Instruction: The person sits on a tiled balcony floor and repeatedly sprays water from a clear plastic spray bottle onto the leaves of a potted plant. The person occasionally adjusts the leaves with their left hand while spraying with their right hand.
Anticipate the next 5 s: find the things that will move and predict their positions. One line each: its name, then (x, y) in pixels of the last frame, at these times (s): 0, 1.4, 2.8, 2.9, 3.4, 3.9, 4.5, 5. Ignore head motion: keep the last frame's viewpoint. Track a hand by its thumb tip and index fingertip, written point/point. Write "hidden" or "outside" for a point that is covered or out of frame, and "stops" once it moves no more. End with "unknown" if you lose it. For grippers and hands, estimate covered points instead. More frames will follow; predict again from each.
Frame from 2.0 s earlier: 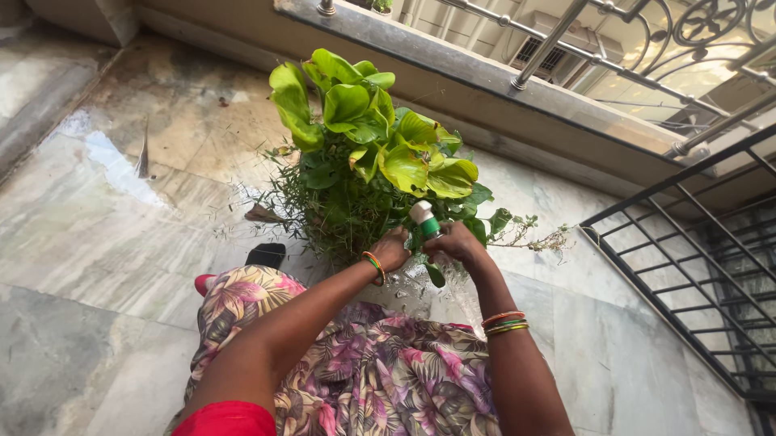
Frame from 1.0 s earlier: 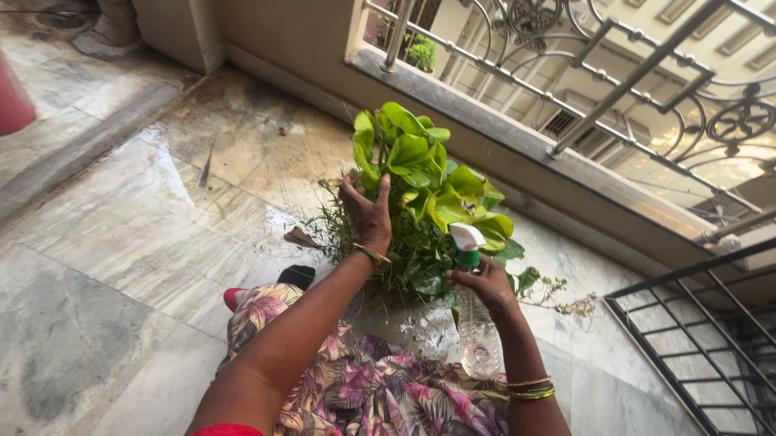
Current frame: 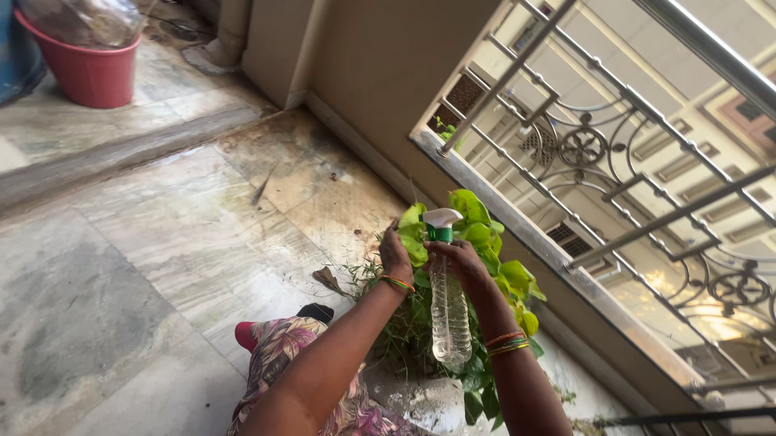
clear plastic spray bottle with green and white nozzle: (447, 293) (506, 353) (530, 431) (521, 434) (507, 424) outside outside (520, 428)
left hand: (390, 227)/(400, 216) (445, 247)/(421, 239) (447, 352)/(453, 342) (436, 364)/(445, 356) (450, 360)/(457, 348) (478, 383)/(491, 365) (483, 400)/(480, 401) (474, 380)/(468, 382)
right hand: (429, 243)/(430, 252) (498, 304)/(500, 307) (517, 386)/(519, 383) (505, 391)/(508, 387) (484, 383)/(490, 378) (529, 394)/(535, 395) (520, 402)/(528, 407) (497, 394)/(505, 392)

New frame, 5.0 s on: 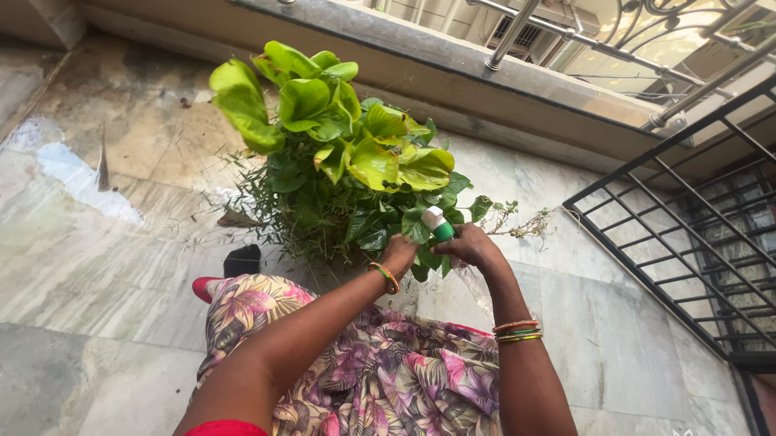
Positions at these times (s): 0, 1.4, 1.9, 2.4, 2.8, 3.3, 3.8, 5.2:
clear plastic spray bottle with green and white nozzle: (466, 269) (436, 256) (442, 253) (432, 259) (437, 256) (441, 258) (467, 258) (476, 270)
left hand: (416, 245)/(413, 249) (383, 194)/(388, 195) (387, 201)/(388, 195) (387, 202)/(383, 192) (386, 205)/(382, 192) (387, 200)/(380, 190) (388, 191)/(384, 181) (437, 247)/(434, 239)
right hand: (434, 252)/(444, 243) (406, 226)/(414, 211) (411, 222)/(417, 210) (406, 226)/(411, 215) (409, 222)/(412, 211) (413, 223)/(417, 210) (447, 214)/(453, 205) (453, 241)/(455, 236)

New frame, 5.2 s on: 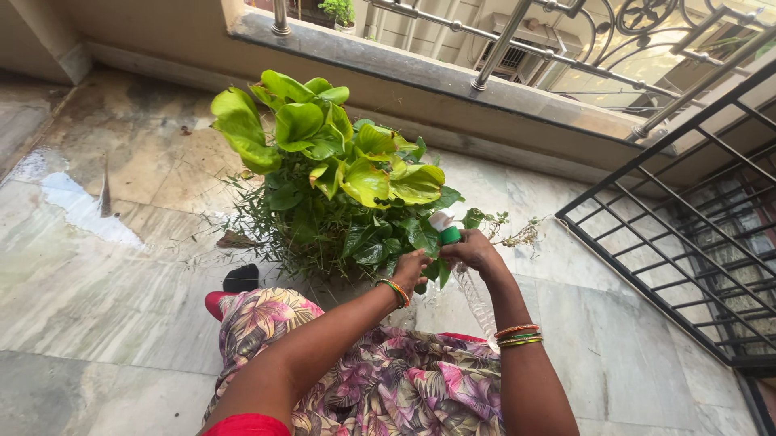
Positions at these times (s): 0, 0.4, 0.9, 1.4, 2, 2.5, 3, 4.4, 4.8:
clear plastic spray bottle with green and white nozzle: (467, 281) (439, 277) (426, 277) (451, 246) (444, 251) (412, 263) (400, 252) (358, 223) (351, 221)
left hand: (429, 259)/(426, 252) (389, 246)/(384, 236) (368, 245)/(370, 241) (436, 273)/(432, 254) (432, 272)/(436, 257) (363, 190)/(371, 191) (368, 201)/(372, 200) (299, 156)/(297, 149) (316, 153)/(303, 133)
right hand: (443, 253)/(445, 248) (411, 252)/(411, 241) (393, 257)/(398, 244) (466, 198)/(467, 186) (451, 215)/(453, 184) (399, 224)/(394, 215) (388, 212)/(386, 207) (346, 184)/(339, 180) (335, 190)/(332, 181)

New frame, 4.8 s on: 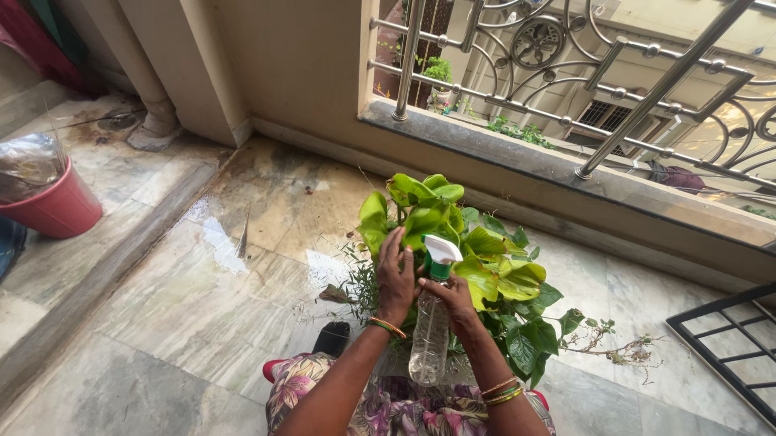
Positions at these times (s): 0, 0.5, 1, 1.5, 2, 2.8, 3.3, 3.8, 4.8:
clear plastic spray bottle with green and white nozzle: (433, 315) (425, 326) (418, 321) (429, 333) (456, 347) (449, 350) (451, 350) (449, 352) (463, 355)
left hand: (409, 246)/(401, 226) (376, 231)/(354, 215) (353, 247)/(363, 246) (363, 248)/(362, 239) (426, 273)/(411, 261) (415, 268)/(416, 269) (424, 269)/(422, 268) (425, 269)/(420, 267) (418, 279)/(417, 280)
right hand: (421, 283)/(420, 272) (408, 298)/(406, 283) (395, 293)/(394, 284) (408, 304)/(407, 290) (441, 310)/(444, 294) (432, 313)/(433, 297) (435, 312)/(435, 298) (432, 315)/(433, 300) (447, 317)/(447, 298)

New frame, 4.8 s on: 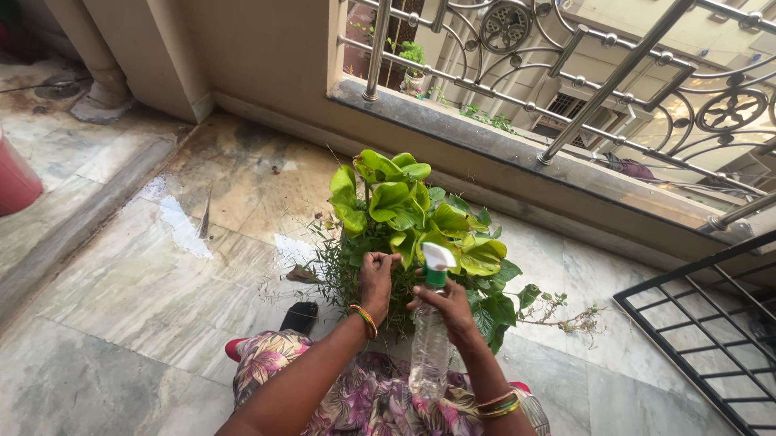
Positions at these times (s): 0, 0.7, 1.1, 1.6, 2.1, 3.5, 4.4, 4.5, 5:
clear plastic spray bottle with green and white nozzle: (432, 326) (464, 355) (464, 359) (464, 354) (487, 358) (497, 317) (489, 296) (493, 300) (507, 297)
left hand: (390, 257)/(388, 258) (434, 270)/(435, 272) (431, 284)/(435, 280) (435, 286)/(435, 284) (463, 299)/(459, 288) (493, 334)/(492, 322) (489, 346)/(459, 295) (489, 353)/(461, 297) (481, 341)/(453, 302)
right hand: (417, 291)/(418, 273) (446, 319)/(446, 309) (445, 321)/(443, 311) (447, 316)/(447, 308) (470, 317)/(470, 311) (518, 289)/(507, 262) (501, 279)/(501, 262) (507, 276)/(502, 265) (492, 280)/(519, 273)

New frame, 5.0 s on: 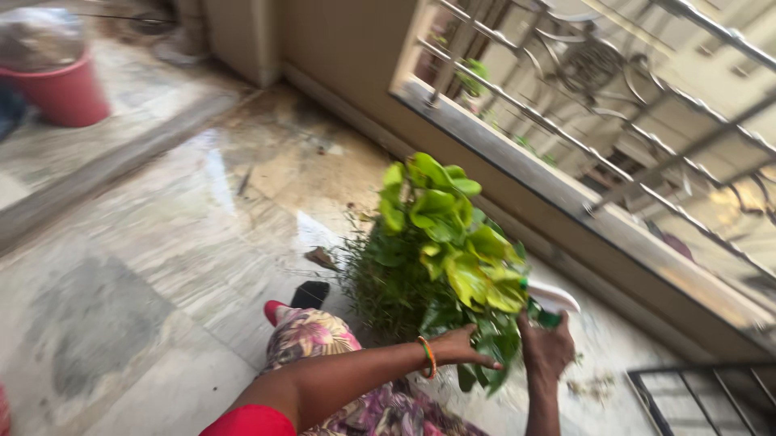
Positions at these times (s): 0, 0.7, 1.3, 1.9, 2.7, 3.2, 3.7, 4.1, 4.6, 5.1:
clear plastic spray bottle with green and white nozzle: (533, 332) (509, 333) (499, 358) (520, 368) (479, 363) (482, 371) (516, 406) (517, 405) (511, 392) (490, 374)
left hand: (497, 368)/(474, 322) (490, 327)/(480, 309) (498, 377)/(490, 343) (483, 383)/(506, 377) (459, 281)/(465, 285) (465, 285)/(469, 290) (478, 358)/(483, 342) (482, 370)/(484, 356) (475, 338)/(479, 339) (432, 272)/(449, 279)
right hand: (522, 311)/(551, 312) (501, 315)/(529, 308) (517, 316)/(529, 318) (560, 354)/(539, 310) (477, 316)/(471, 314) (490, 315)/(480, 320) (518, 336)/(520, 341) (514, 339)/(511, 350) (510, 330)/(505, 338) (490, 321)/(483, 326)

